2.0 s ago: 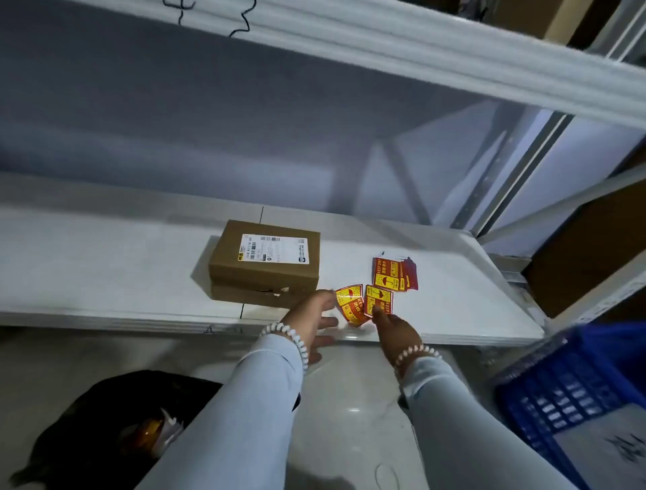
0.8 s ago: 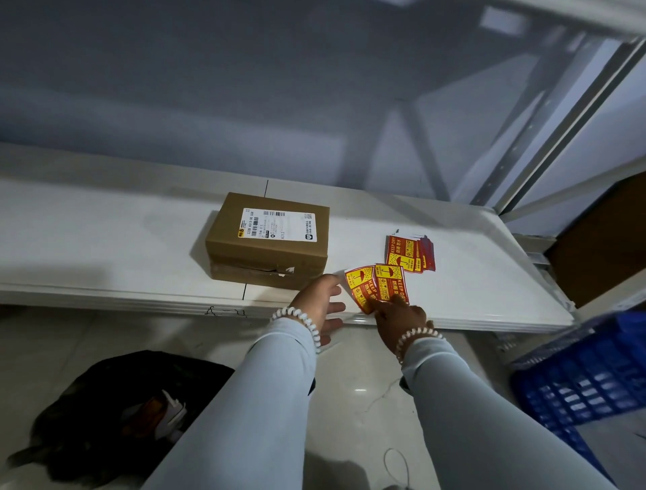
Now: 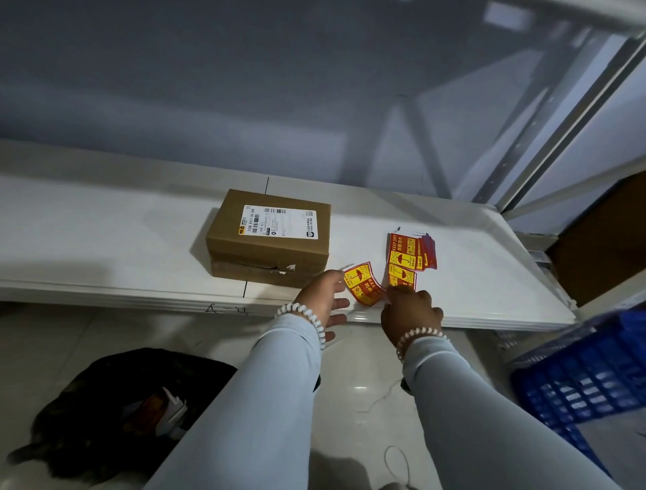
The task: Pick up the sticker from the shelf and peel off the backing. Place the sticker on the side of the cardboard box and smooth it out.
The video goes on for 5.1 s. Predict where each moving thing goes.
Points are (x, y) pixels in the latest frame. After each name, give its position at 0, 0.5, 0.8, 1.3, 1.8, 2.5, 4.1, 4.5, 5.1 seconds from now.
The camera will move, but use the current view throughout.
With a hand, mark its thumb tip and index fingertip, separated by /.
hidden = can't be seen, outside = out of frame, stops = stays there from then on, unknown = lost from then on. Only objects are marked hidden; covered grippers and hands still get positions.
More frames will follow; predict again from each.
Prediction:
red and yellow KEEP DRY sticker: (402, 279) (411, 273) (390, 255) (344, 250) (299, 232) (317, 253) (294, 315) (300, 301) (259, 295)
left hand: (342, 274)/(350, 289) (337, 273)/(347, 289) (325, 259)/(337, 279) (306, 255)/(311, 283) (234, 227)/(255, 248) (258, 249)/(278, 254) unknown
right hand: (391, 305)/(387, 292) (436, 267)/(437, 272) (414, 255)/(408, 256) (382, 270)/(380, 271) (353, 277)/(346, 268) (366, 251)/(365, 252) (312, 282)/(313, 287) (319, 272)/(320, 273) (282, 270)/(280, 273)

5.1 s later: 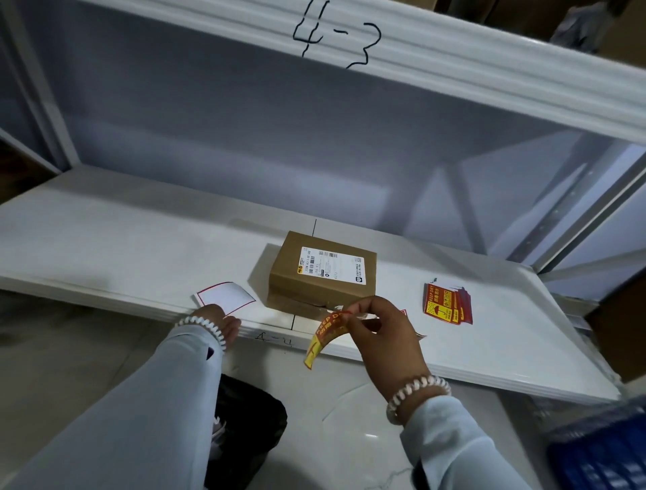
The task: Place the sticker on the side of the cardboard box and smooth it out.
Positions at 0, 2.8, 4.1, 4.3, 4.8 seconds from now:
red and yellow KEEP DRY sticker: (324, 333) (409, 271) (401, 272) (380, 284) (346, 305)
white sticker backing paper with red border: (226, 298) (241, 378) (267, 294) (233, 292) (237, 286)
left hand: (239, 316)/(231, 324) (250, 360)/(243, 359) (223, 282)/(244, 281) (210, 278)/(217, 278) (221, 273)/(219, 275)
right hand: (345, 313)/(344, 316) (412, 301)/(425, 269) (402, 309)/(421, 267) (392, 309)/(399, 280) (357, 302)/(363, 301)

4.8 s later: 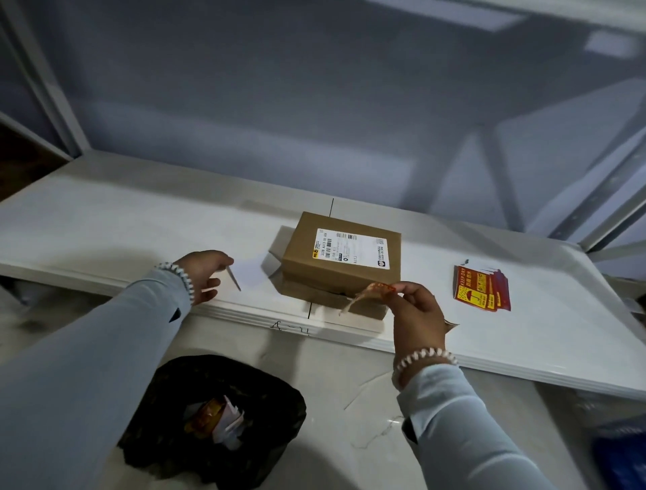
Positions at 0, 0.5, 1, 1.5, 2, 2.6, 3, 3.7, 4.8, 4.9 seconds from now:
brown cardboard box with white shipping label: (342, 263) (342, 261) (358, 273) (362, 334) (436, 368) (427, 345) (439, 353) (457, 366) (435, 310) (437, 309)
red and yellow KEEP DRY sticker: (367, 293) (360, 275) (424, 254) (501, 352) (507, 384) (472, 343) (478, 343) (479, 341) (457, 306) (459, 306)
left hand: (231, 259)/(230, 261) (290, 278)/(295, 276) (288, 186)/(298, 234) (281, 266)/(284, 304) (351, 297)/(356, 349) (340, 290)/(360, 334) (354, 295)/(367, 342) (364, 296)/(382, 347) (337, 275)/(345, 298) (336, 276)/(346, 297)
right hand: (381, 290)/(387, 288) (377, 291)/(383, 275) (432, 264)/(444, 238) (522, 323)/(566, 307) (475, 350)/(596, 312) (431, 329)/(545, 279) (436, 332)/(542, 276) (415, 341)/(575, 238) (437, 367)/(463, 266) (456, 362)/(483, 261)

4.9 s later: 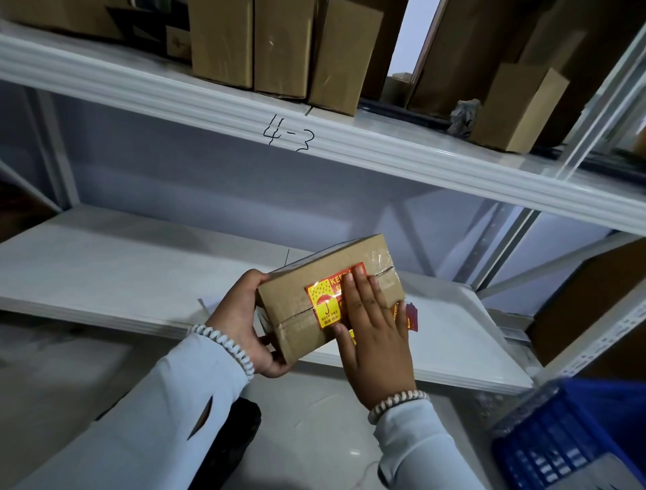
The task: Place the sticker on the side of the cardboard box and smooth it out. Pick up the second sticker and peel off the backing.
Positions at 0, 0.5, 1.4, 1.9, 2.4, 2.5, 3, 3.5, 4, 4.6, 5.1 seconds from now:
brown cardboard box with white shipping label: (330, 297) (327, 294) (304, 301) (312, 298) (300, 294) (300, 295) (293, 297) stops
red and yellow KEEP DRY sticker: (339, 294) (339, 291) (320, 304) (310, 323) (295, 323) stops
red and yellow KEEP DRY sticker: (354, 334) (354, 334) (354, 334) (354, 334) (354, 334) (354, 334) (353, 331) (373, 318) (346, 304) (340, 292) (335, 310)
left hand: (281, 281)/(287, 296) (285, 283)/(292, 304) (275, 276)/(279, 296) (276, 282)/(274, 296) (270, 285)/(266, 295) (266, 284)/(262, 298) (244, 293)/(242, 305) (236, 282)/(237, 286) (324, 283)/(329, 299) (317, 301)/(330, 293) (304, 298)/(310, 294)
right hand: (337, 320)/(349, 273) (343, 312)/(379, 279) (358, 315)/(367, 309) (332, 332)/(338, 320) (323, 336)/(322, 319) (336, 335)/(333, 323) (347, 348)/(347, 347) (365, 322)/(370, 323) (332, 313)/(355, 290) (321, 297)/(328, 288) (352, 296)/(336, 315)

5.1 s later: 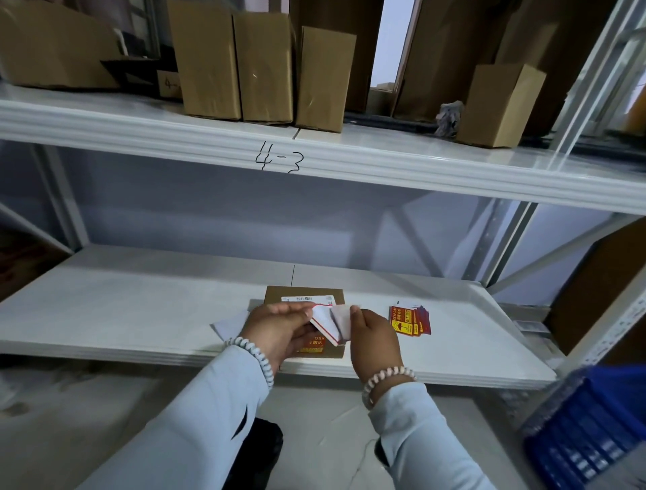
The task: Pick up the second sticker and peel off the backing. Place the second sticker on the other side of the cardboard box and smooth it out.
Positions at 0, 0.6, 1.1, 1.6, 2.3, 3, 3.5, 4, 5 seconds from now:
brown cardboard box with white shipping label: (303, 315) (303, 315) (303, 315) (303, 315) (300, 310) (275, 283) (293, 358) (343, 337) (345, 310)
red and yellow KEEP DRY sticker: (311, 345) (311, 345) (311, 345) (311, 345) (306, 342) (261, 314) hidden hidden hidden
red and yellow KEEP DRY sticker: (342, 321) (382, 337) (332, 325) (322, 316) (350, 306) (339, 301) (391, 288) (438, 314) (446, 294)
white sticker backing paper with red border: (323, 320) (234, 304) (225, 316) (233, 321) stops
left hand: (310, 313)/(317, 308) (206, 322)/(216, 313) (224, 327)/(225, 331) (233, 326)/(226, 325) (277, 303)/(271, 314) (228, 270)/(220, 277) (279, 279)/(273, 289) (287, 272)/(291, 293) (315, 298)/(314, 309)
right hand: (358, 306)/(344, 327) (401, 316)/(389, 303) (356, 309)/(345, 314) (348, 297)/(338, 316) (365, 315)/(363, 311) (338, 306)/(330, 304) (352, 318)/(383, 293) (374, 307)/(434, 315) (448, 291)/(462, 301)

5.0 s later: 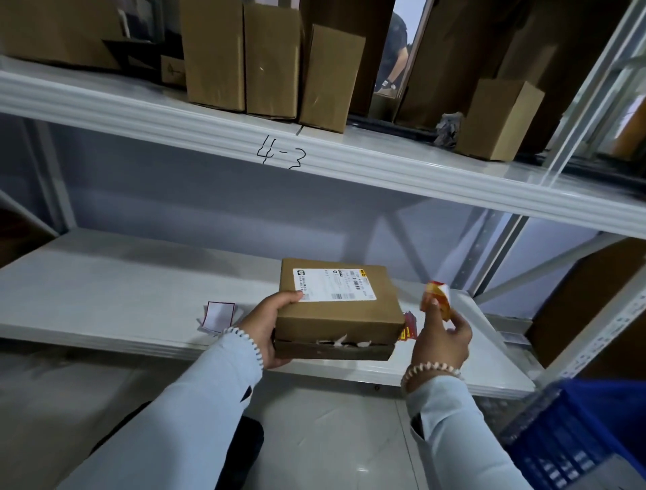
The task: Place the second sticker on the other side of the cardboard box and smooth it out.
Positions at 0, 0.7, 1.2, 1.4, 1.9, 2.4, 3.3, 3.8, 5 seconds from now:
brown cardboard box with white shipping label: (339, 308) (312, 307) (313, 310) (311, 310) (323, 312) (325, 313) (328, 311) (315, 306) (321, 307)
red and yellow KEEP DRY sticker: (437, 300) (366, 309) (331, 348) (329, 352) (329, 344) (333, 339) (339, 336) (329, 327) (341, 325)
left hand: (308, 296)/(305, 307) (290, 287)/(282, 306) (289, 288)/(278, 307) (288, 290)/(282, 310) (301, 293)/(294, 315) (304, 292)/(297, 314) (305, 290)/(295, 310) (291, 284)/(283, 307) (296, 286)/(292, 314)
right hand: (439, 297)/(451, 308) (361, 320)/(382, 280) (330, 334)/(326, 337) (328, 337)/(322, 334) (329, 338)/(331, 314) (325, 329)/(338, 307) (327, 324)/(376, 300) (337, 320)/(338, 322) (333, 317)/(350, 309)

